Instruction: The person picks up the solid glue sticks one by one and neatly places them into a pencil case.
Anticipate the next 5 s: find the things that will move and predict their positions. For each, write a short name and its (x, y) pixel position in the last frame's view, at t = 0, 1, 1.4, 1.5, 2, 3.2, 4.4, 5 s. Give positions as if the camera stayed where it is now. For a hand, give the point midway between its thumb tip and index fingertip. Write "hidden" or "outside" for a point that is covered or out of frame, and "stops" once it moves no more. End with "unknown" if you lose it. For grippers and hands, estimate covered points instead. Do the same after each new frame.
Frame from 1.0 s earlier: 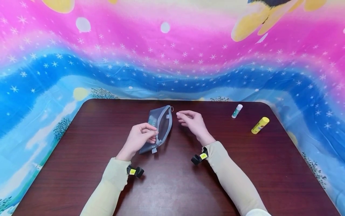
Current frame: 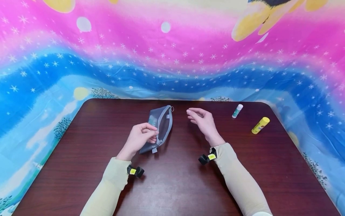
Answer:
right hand: (190, 110) (206, 107) (211, 107) (212, 107) (218, 106) (231, 106) (241, 111) (242, 109)

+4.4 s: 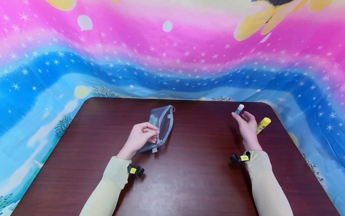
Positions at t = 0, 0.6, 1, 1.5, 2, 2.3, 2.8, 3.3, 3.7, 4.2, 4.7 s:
white and green glue stick: (239, 110) (239, 111) (239, 111) (238, 111) (237, 111) (237, 112) (237, 111) (234, 111) (230, 111) (227, 110) (223, 110)
right hand: (243, 112) (243, 110) (242, 109) (241, 110) (239, 112) (238, 112) (238, 111) (235, 111) (232, 110) (228, 110) (225, 110)

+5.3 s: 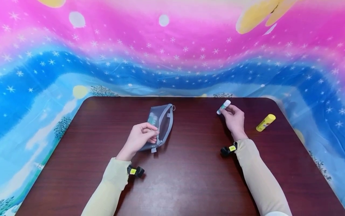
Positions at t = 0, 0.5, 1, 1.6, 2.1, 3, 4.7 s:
white and green glue stick: (224, 107) (223, 105) (220, 104) (217, 104) (214, 104) (209, 105) (195, 109)
right hand: (225, 107) (223, 105) (221, 104) (218, 104) (215, 103) (211, 104) (198, 109)

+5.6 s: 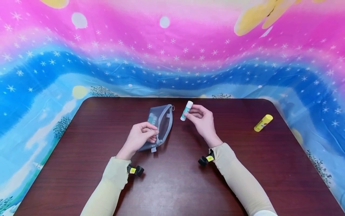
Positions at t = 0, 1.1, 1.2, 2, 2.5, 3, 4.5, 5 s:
white and green glue stick: (187, 111) (176, 117) (175, 118) (168, 124) hidden hidden hidden hidden
right hand: (189, 110) (178, 115) (177, 116) (171, 121) (173, 120) (178, 118) (205, 103) (211, 100)

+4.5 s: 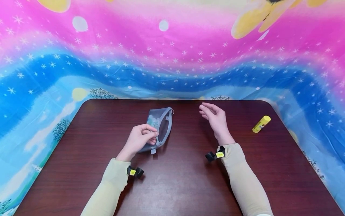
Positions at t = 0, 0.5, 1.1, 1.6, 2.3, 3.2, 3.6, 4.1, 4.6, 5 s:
right hand: (203, 104) (210, 102) (215, 101) (221, 100) (228, 99) (237, 98) (244, 97) (253, 96) (265, 95) (273, 97)

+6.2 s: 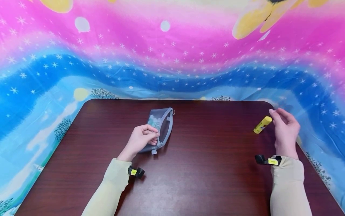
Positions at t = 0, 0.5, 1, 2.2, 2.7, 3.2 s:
yellow glue stick: (263, 125) (263, 125) (264, 124) (264, 123) (265, 120) (267, 117)
right hand: (277, 109) (267, 115) (263, 122) (261, 125) (261, 122) (263, 118)

